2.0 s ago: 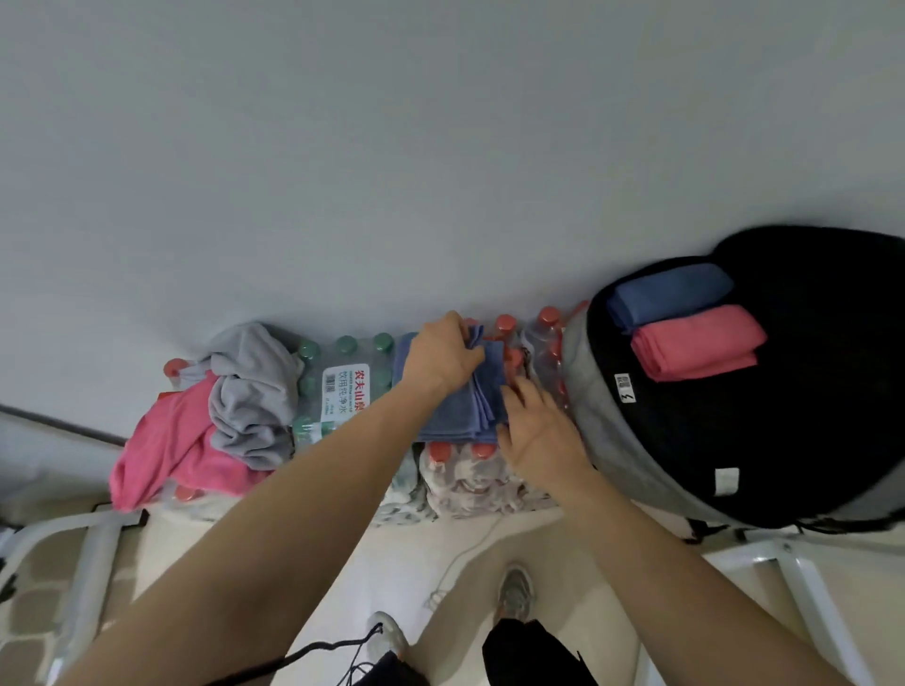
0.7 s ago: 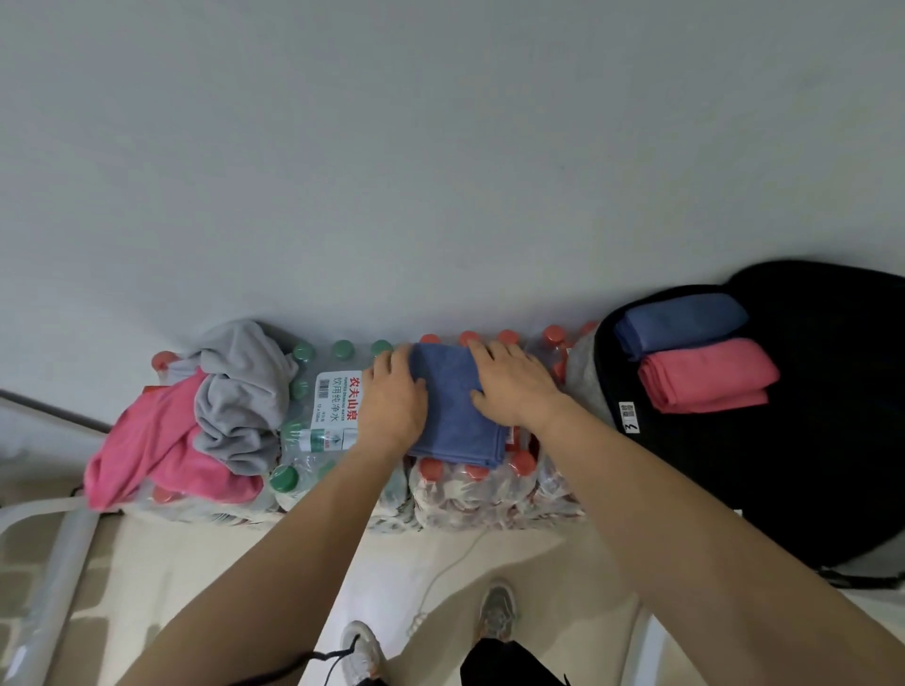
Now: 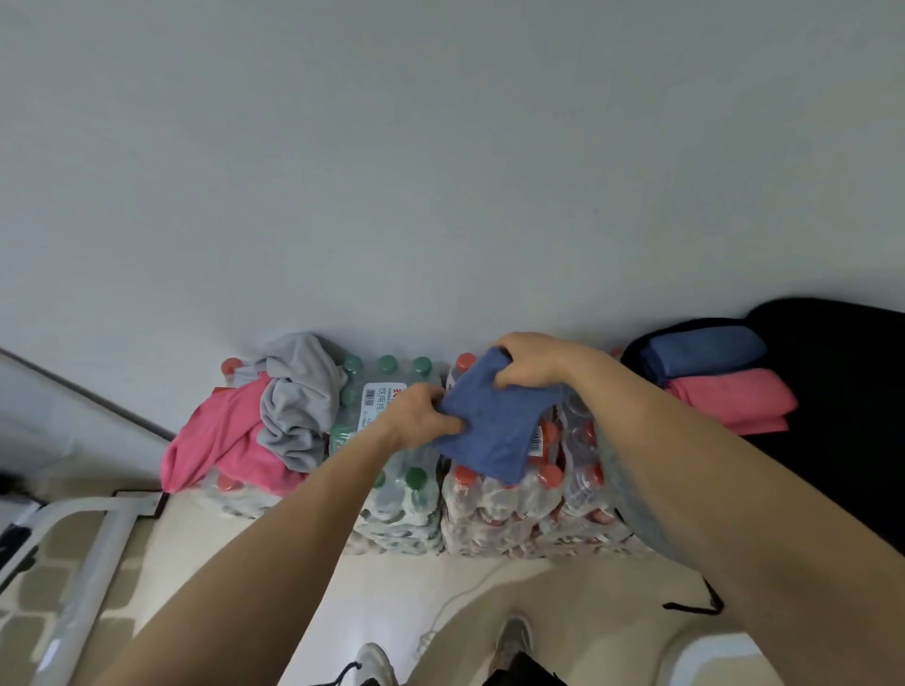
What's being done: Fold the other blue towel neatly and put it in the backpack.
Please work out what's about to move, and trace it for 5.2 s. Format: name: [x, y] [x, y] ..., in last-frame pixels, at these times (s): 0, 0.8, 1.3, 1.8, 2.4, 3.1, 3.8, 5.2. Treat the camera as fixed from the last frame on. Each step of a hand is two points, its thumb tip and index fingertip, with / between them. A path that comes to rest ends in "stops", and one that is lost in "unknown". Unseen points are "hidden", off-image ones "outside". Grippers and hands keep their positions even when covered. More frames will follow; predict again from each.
blue towel: [495, 419] [502, 429] [496, 425] [491, 415] [493, 429] [490, 437] [497, 427] [767, 469]
left hand: [464, 427]/[451, 417] [493, 410]/[487, 375] [469, 398]/[459, 374] [453, 386]/[455, 374] [448, 451]/[453, 433] [485, 395]/[470, 393] [489, 399]/[489, 384] [727, 470]/[709, 439]
right hand: [498, 385]/[496, 374] [507, 409]/[519, 375] [530, 410]/[526, 392] [527, 394]/[529, 378] [525, 429]/[526, 416] [499, 418]/[500, 398] [511, 398]/[508, 377] [790, 463]/[825, 453]

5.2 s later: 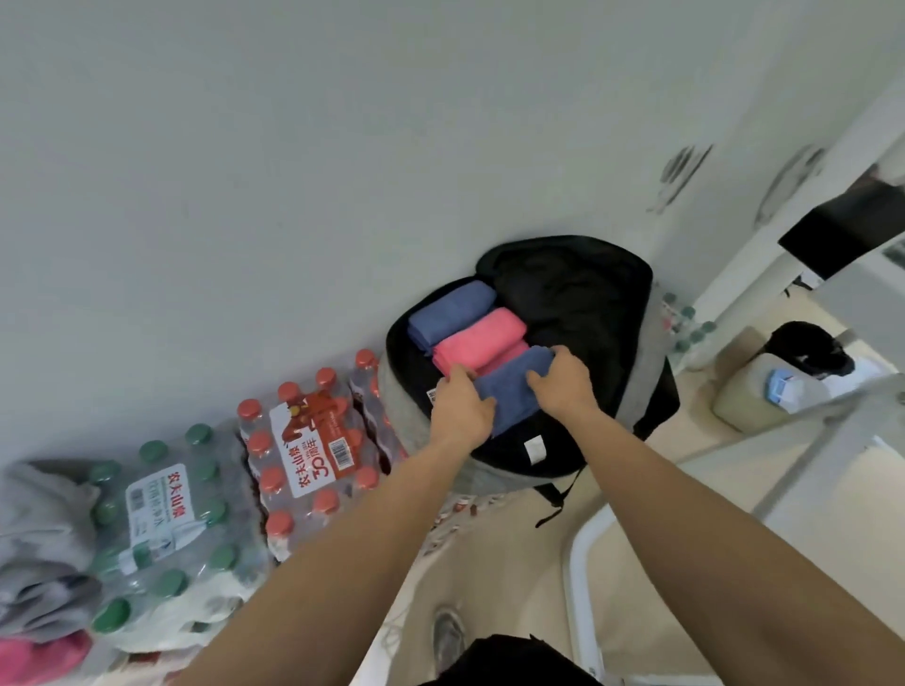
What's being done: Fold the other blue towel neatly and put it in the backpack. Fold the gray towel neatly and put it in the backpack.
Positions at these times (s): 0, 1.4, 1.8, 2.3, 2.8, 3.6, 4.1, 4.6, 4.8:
blue towel: [512, 388] [507, 382] [504, 384] [505, 387] [503, 393] [525, 369] stops
gray towel: [45, 549] [45, 549] [45, 549] [45, 549] [45, 549] [45, 549] [45, 549] [22, 548] [9, 549]
left hand: [489, 401]/[472, 382] [469, 390]/[477, 350] [446, 373]/[472, 355] [446, 376]/[472, 357] [473, 362]/[454, 325] [227, 415]/[214, 385] outside outside outside
right hand: [530, 374]/[551, 356] [486, 387]/[483, 348] [455, 414]/[472, 348] [474, 369]/[474, 337] [479, 359]/[471, 325] [291, 408]/[289, 367] outside [13, 557]/outside outside

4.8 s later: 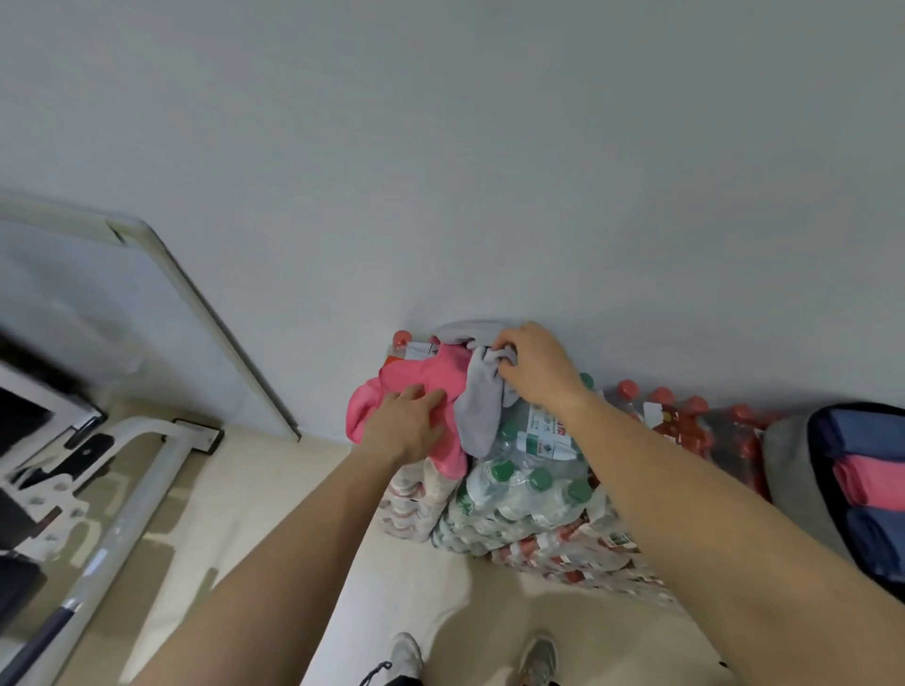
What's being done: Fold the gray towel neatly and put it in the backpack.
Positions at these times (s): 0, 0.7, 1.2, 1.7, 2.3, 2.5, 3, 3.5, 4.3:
gray towel: [482, 382] [601, 367] [625, 384] [634, 395] [686, 327] [685, 304] [679, 301] [648, 379] [678, 367]
left hand: [440, 421]/[441, 398] [624, 314]/[613, 311] [643, 340]/[658, 340] [656, 353]/[643, 357] [653, 286]/[633, 306] [621, 241]/[615, 252] [719, 143]/[709, 154] [719, 309]/[708, 307] [709, 329]/[670, 335]
right hand: [505, 357]/[496, 354] [683, 342]/[675, 322] [630, 393]/[642, 348] [691, 349]/[681, 347] [853, 204]/[836, 229] [887, 184]/[859, 209] [849, 220]/[838, 232] [719, 294]/[727, 289] [817, 260]/[807, 267]

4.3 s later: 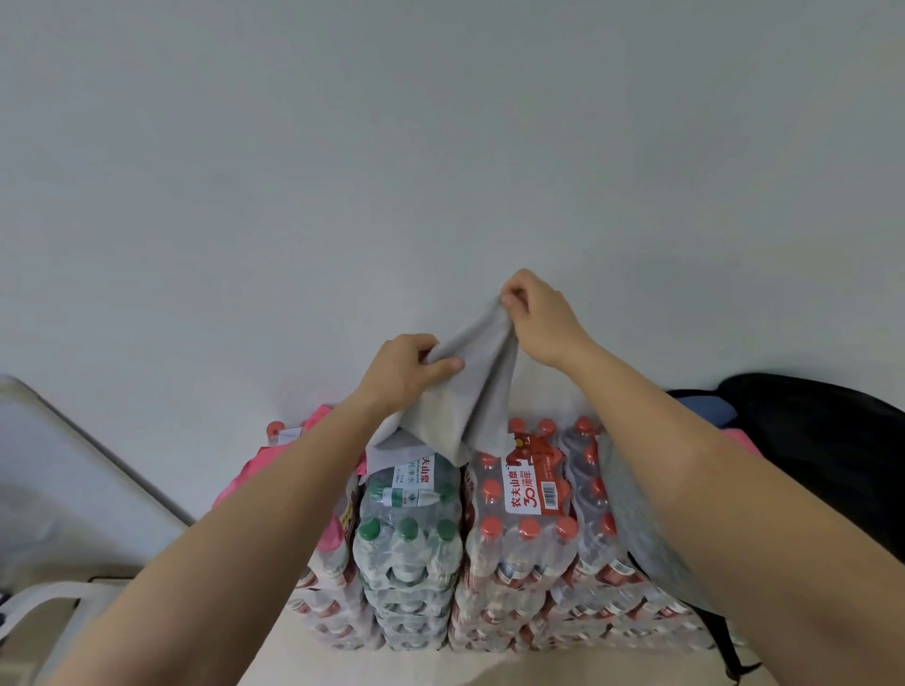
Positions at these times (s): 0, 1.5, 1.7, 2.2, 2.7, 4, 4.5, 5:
gray towel: [457, 396] [484, 393] [475, 432] [464, 462] [491, 465] [472, 477] [425, 435] [422, 432]
left hand: [458, 361]/[428, 372] [352, 356]/[355, 360] [404, 376]/[405, 382] [452, 452]/[455, 417] [440, 460]/[446, 451] [425, 455]/[435, 450] [359, 368]/[371, 364] [329, 360]/[342, 352]
right hand: [508, 296]/[505, 302] [597, 305]/[595, 317] [516, 368]/[519, 355] [468, 432]/[475, 419] [451, 468]/[455, 460] [456, 449]/[458, 449] [493, 376]/[483, 375] [528, 403]/[520, 396]

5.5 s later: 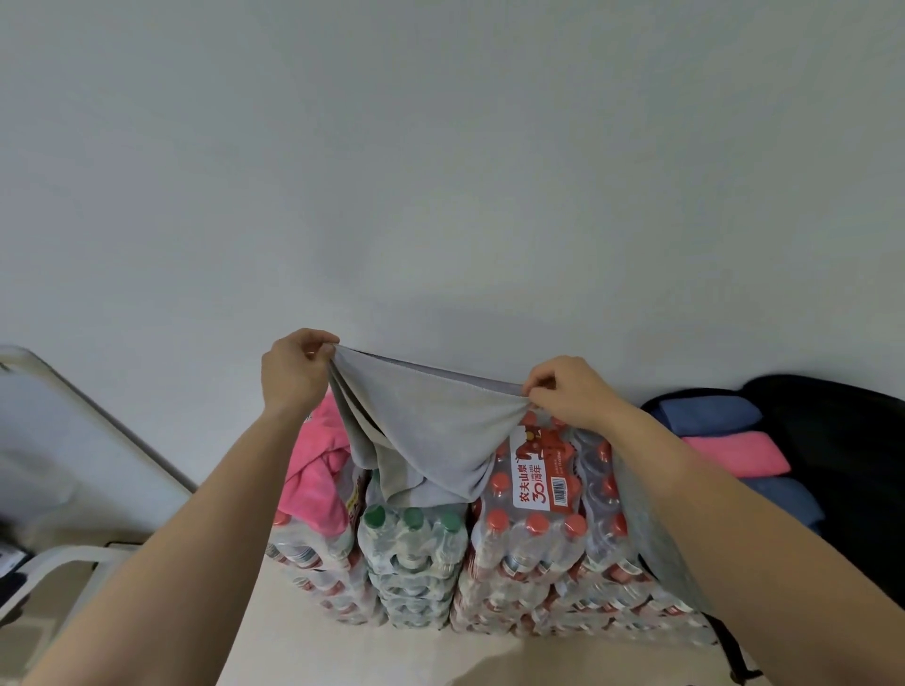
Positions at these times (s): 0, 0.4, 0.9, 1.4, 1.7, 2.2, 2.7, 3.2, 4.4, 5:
gray towel: [428, 421] [435, 408] [447, 339] [444, 429] [449, 384] [452, 455] [450, 464] [450, 463] [461, 475] [459, 471]
left hand: [326, 347]/[338, 342] [326, 327]/[338, 321] [318, 280]/[327, 275] [341, 338]/[348, 336] [340, 344]/[347, 343] [367, 365]/[366, 366] [466, 448]/[472, 437] [517, 443]/[527, 425] [394, 414]/[394, 402] [391, 398]/[385, 388]
right hand: [532, 393]/[523, 403] [541, 351]/[537, 348] [562, 274]/[550, 277] [545, 333]/[539, 337] [546, 337]/[540, 342] [538, 366]/[537, 370] [545, 473]/[530, 462] [538, 525]/[538, 516] [527, 422]/[536, 415] [529, 404]/[537, 392]

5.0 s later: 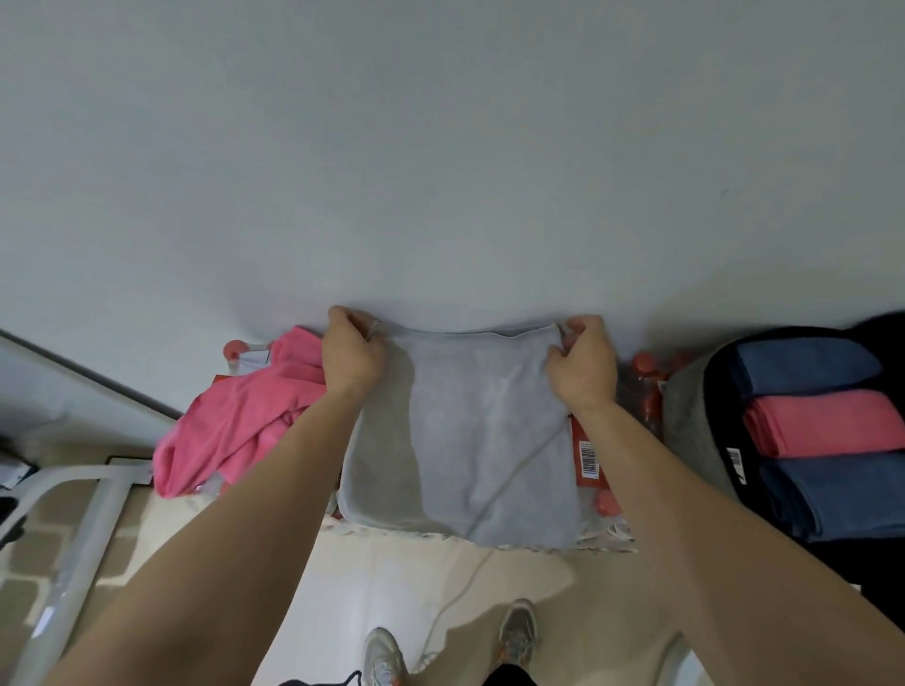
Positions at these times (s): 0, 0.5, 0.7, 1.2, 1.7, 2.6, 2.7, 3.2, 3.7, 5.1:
gray towel: [461, 433] [465, 363] [467, 369] [469, 392] [476, 385] [474, 384] [475, 386] [471, 385] [473, 378] [459, 445]
left hand: [371, 338]/[362, 324] [329, 278]/[342, 267] [334, 316]/[342, 302] [370, 367]/[371, 375] [380, 386]/[380, 383] [386, 414]/[363, 408] [388, 416]/[379, 424] [348, 332]/[325, 323] [364, 365]/[352, 368] [394, 403]/[373, 389]
right hand: [556, 347]/[568, 331] [600, 279]/[588, 276] [600, 299]/[592, 293] [573, 352]/[571, 367] [585, 390]/[569, 386] [562, 417]/[587, 410] [559, 421]/[572, 430] [602, 352]/[599, 345] [600, 388]/[591, 384] [475, 478]/[479, 395]

